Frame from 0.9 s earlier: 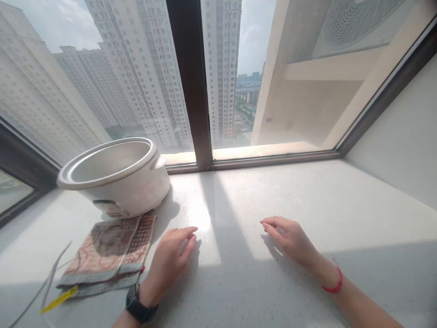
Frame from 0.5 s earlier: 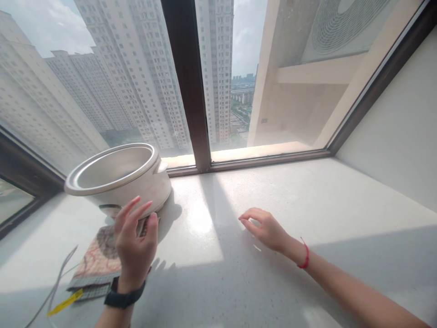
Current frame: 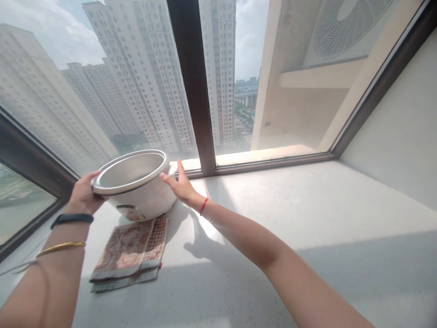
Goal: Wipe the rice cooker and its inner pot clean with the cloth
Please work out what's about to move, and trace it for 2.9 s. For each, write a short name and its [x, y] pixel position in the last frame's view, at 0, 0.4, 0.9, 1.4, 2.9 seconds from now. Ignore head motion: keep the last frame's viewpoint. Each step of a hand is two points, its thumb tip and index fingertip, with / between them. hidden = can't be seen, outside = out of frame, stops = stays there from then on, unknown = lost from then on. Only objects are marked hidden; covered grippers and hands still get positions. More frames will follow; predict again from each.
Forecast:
white rice cooker body: [137, 191] [139, 193] [198, 188] [221, 185] [224, 184]
metal inner pot: [131, 172] [132, 173] [195, 167] [220, 164] [223, 162]
patterned pink cloth: [131, 252] [131, 252] [131, 252] [131, 252] [205, 280]
left hand: [101, 168]/[106, 169] [89, 172]/[102, 170] [150, 168]/[139, 162] [186, 171]/[170, 167] [192, 241]/[189, 240]
right hand: [159, 174]/[179, 160] [162, 171]/[183, 162] [232, 166]/[243, 158] [253, 157]/[260, 151] [237, 288]/[228, 250]

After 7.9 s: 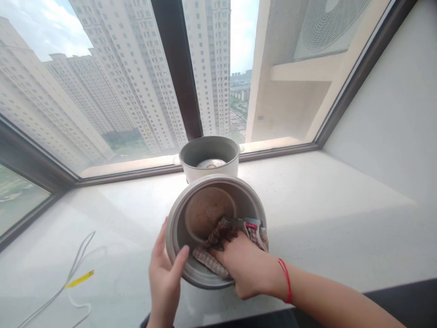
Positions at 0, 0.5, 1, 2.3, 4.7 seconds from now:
patterned pink cloth: [231, 241] [241, 238] hidden [237, 241] [246, 203]
left hand: [187, 237]/[171, 220] [190, 245]/[186, 223] [208, 255]/[197, 241] [189, 228]/[179, 202] [192, 257]/[187, 235]
right hand: [234, 287]/[207, 253] [242, 282]/[212, 249] unknown

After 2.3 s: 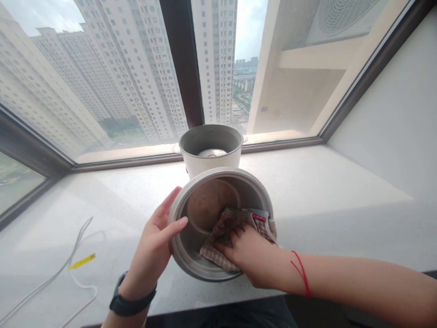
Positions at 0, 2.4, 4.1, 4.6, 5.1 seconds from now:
metal inner pot: [221, 222] [215, 225] [231, 228] [216, 229] [216, 232]
patterned pink cloth: [236, 232] [247, 196] [214, 216] [258, 219] [282, 213]
left hand: [188, 219]/[178, 193] [191, 248]/[185, 226] [205, 252]/[199, 232] [183, 246]/[178, 225] [186, 246]/[175, 219]
right hand: [245, 271]/[213, 242] [244, 203]/[231, 193] [211, 239]/[191, 222] [249, 244]/[233, 233] [263, 214]/[262, 197]

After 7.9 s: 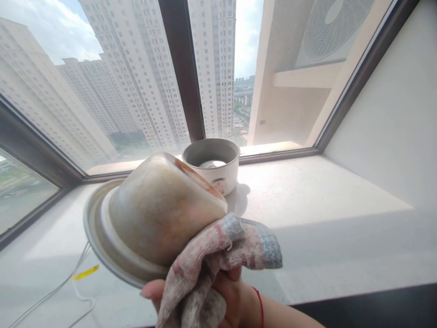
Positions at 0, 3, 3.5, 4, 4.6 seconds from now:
white rice cooker body: [213, 166] [213, 166] [212, 165] [211, 164] [187, 180]
patterned pink cloth: hidden [234, 239] [234, 239] [224, 222] [222, 195]

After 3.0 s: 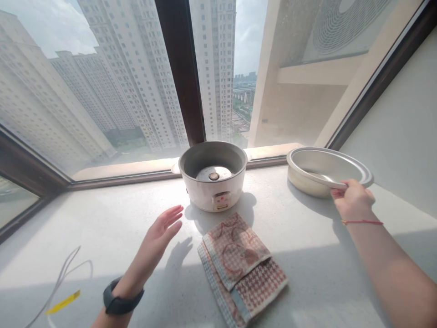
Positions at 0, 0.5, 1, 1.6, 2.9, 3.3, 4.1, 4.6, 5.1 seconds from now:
white rice cooker body: [214, 177] [213, 177] [213, 177] [183, 206] [207, 220] [199, 220] [207, 242] [199, 223] [203, 228]
patterned pink cloth: [241, 269] [241, 269] [228, 243] [229, 222] [190, 234] [212, 242] [212, 174] [224, 254] [176, 283]
right hand: [338, 184]/[357, 184] [279, 219]/[287, 208] [240, 264]/[222, 243] [243, 234]/[232, 218] [181, 200]/[177, 194] [214, 258]/[201, 244] [215, 191]/[197, 199] [225, 275]/[222, 264] [155, 279]/[152, 248]

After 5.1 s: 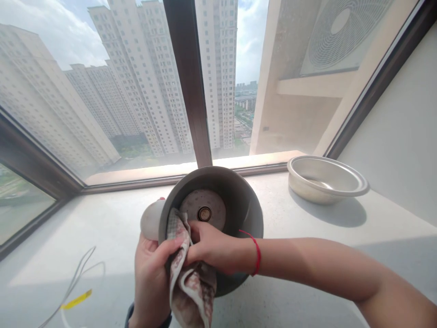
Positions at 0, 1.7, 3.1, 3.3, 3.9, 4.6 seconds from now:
white rice cooker body: [210, 228] [226, 230] [226, 214] [227, 213] [229, 204] [215, 217]
patterned pink cloth: [189, 273] [204, 236] [249, 166] [256, 168] [279, 190] [243, 211]
left hand: [182, 232]/[165, 206] [195, 229]/[178, 204] [210, 227]/[198, 215] [210, 243]/[170, 212] [227, 222]/[213, 219] [218, 220]/[209, 216]
right hand: [172, 268]/[167, 244] [205, 233]/[196, 228] [246, 171]/[246, 169] [252, 173]/[253, 168] [273, 198]/[274, 185] [240, 241]/[236, 210]

